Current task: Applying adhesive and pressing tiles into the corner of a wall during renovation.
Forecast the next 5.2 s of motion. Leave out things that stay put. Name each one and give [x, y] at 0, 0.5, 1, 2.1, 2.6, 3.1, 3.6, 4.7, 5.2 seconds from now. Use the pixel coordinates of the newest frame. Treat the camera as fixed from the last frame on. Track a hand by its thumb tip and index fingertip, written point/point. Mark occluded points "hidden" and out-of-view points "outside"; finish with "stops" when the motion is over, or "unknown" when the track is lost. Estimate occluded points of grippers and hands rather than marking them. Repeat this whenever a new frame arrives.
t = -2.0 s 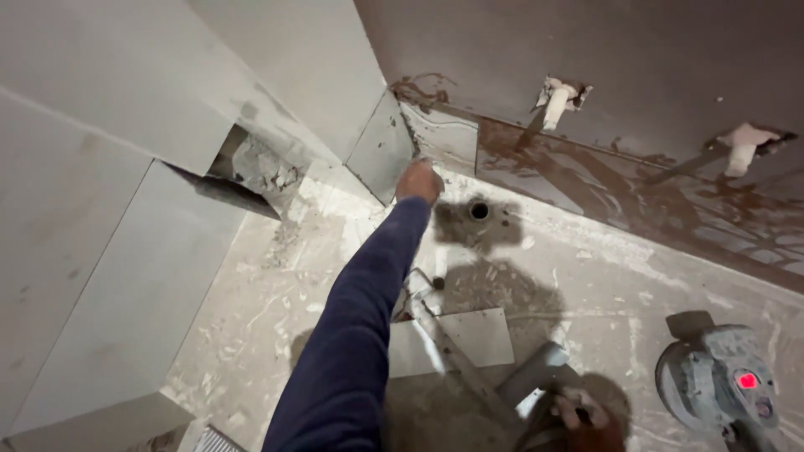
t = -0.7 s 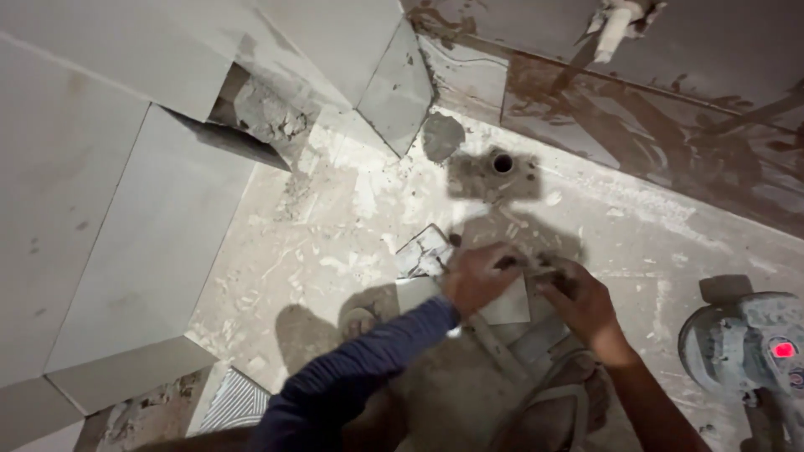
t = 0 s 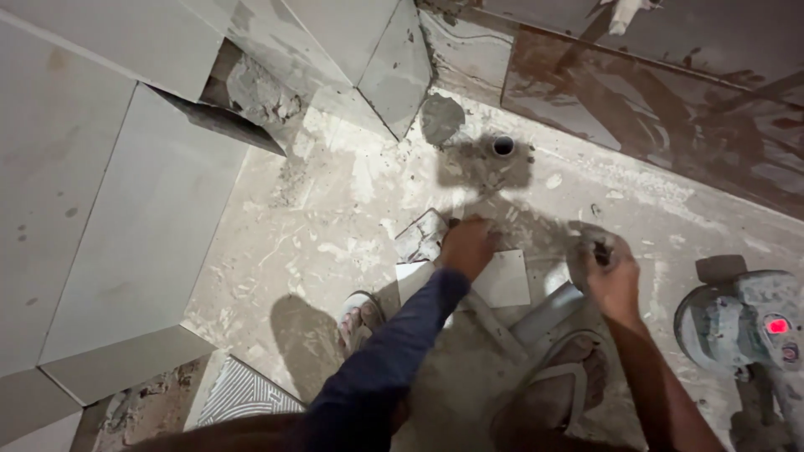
left hand: [498, 235]/[492, 229] [494, 232]/[495, 226] [534, 253]/[526, 236] [425, 214]/[426, 215] [490, 165]/[489, 165] [506, 177]/[512, 180] [516, 198]/[526, 195] [518, 186]/[531, 182] [514, 182]/[529, 180]
right hand: [583, 245]/[590, 232] [578, 259]/[581, 244] [547, 252]/[546, 243] [561, 189]/[575, 172] [511, 90]/[516, 94] [460, 88]/[488, 91] [464, 89]/[481, 81] [466, 83]/[472, 81] [472, 85]/[477, 81]

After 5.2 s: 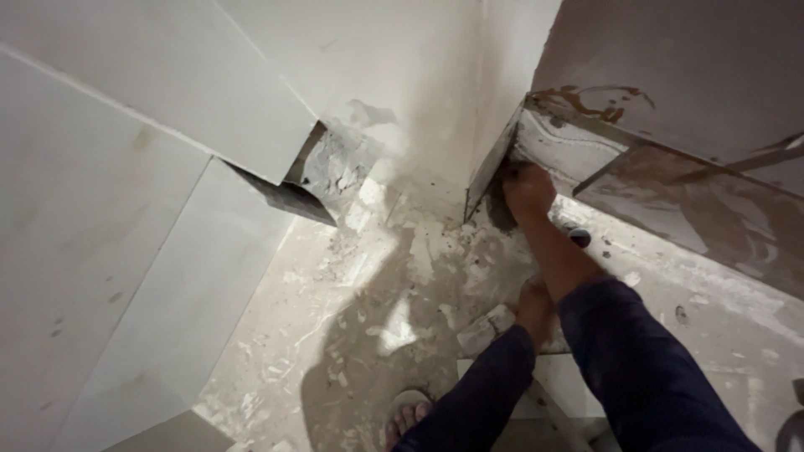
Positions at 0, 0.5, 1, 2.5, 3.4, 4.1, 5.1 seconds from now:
mortar-covered trowel: [501, 211] [501, 211] [501, 211] [501, 211] [501, 211] [534, 236] [724, 383]
left hand: [552, 274]/[567, 272] [557, 277]/[561, 266] [571, 272]/[582, 264] [568, 271]/[579, 268] [564, 274]/[569, 269] [582, 282]/[577, 283] [418, 431]/[420, 395]
right hand: [509, 174]/[513, 170] [514, 177]/[519, 169] [525, 182]/[527, 176] [513, 169]/[528, 177] [523, 236]/[540, 225] [542, 251]/[556, 248] [730, 362]/[743, 347]

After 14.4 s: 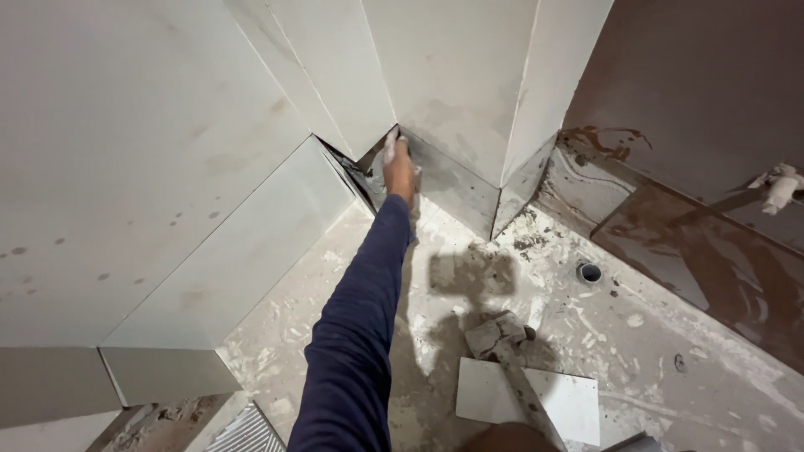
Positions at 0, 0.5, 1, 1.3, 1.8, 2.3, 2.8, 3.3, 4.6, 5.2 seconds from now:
mortar-covered trowel: hidden hidden hidden [532, 261] [526, 251] [526, 250] [526, 248] [529, 247] [537, 243] [535, 237]
left hand: [401, 139]/[395, 127] [404, 130]/[396, 127] [407, 131]/[400, 129] [405, 135]/[398, 131] [407, 131]/[401, 130] [407, 132]/[400, 129] [407, 133]/[402, 130] [408, 132]/[399, 129] [410, 128]/[393, 128] [413, 143]/[395, 148]

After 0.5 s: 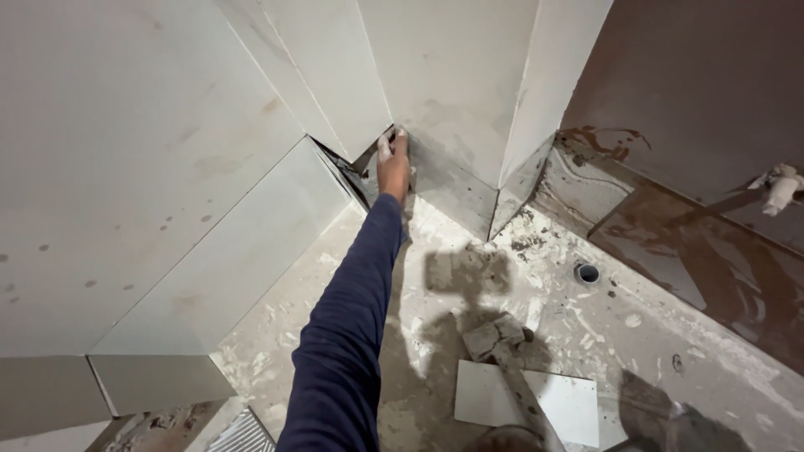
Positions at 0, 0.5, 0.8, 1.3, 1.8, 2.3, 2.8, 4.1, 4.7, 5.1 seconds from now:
mortar-covered trowel: hidden hidden [530, 262] [523, 252] [523, 251] [523, 249] [526, 248] [534, 244] stops
left hand: [400, 132]/[392, 128] [403, 132]/[396, 130] [401, 136]/[394, 132] [403, 132]/[398, 131] [402, 133]/[396, 130] [403, 134]/[398, 131] [404, 134]/[395, 131] [406, 130]/[389, 129] [409, 144]/[391, 149] [431, 203]/[442, 203]

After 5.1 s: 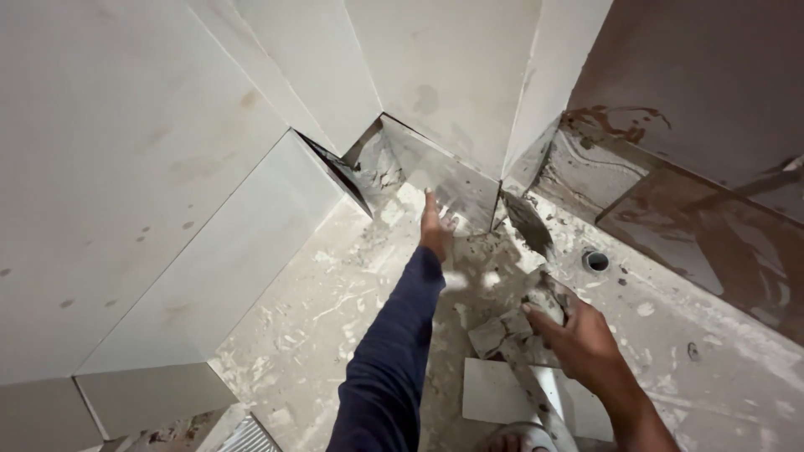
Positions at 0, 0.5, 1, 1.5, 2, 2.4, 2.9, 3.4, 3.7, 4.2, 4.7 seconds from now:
mortar-covered trowel: [530, 231] [533, 229] [536, 234] [581, 269] [598, 283] [602, 287] [597, 288] [604, 292] [609, 293] [609, 293] [634, 320]
left hand: [427, 193]/[438, 191] [463, 203]/[451, 190] [457, 193]/[452, 187] [461, 203]/[451, 185] [475, 219]/[462, 185] [480, 219]/[464, 188] [464, 193]/[441, 193] [464, 194]/[440, 194] [465, 194]/[440, 195] [466, 194]/[440, 193] [458, 201]/[458, 195]
right hand: [528, 312]/[558, 289] [529, 306]/[549, 295] [531, 313]/[542, 300] [571, 353]/[576, 362] [585, 362]/[585, 359] [590, 365]/[588, 354] [583, 359]/[581, 353] [588, 362]/[591, 363] [593, 361]/[596, 359] [592, 362]/[594, 356] [620, 379]/[617, 382]

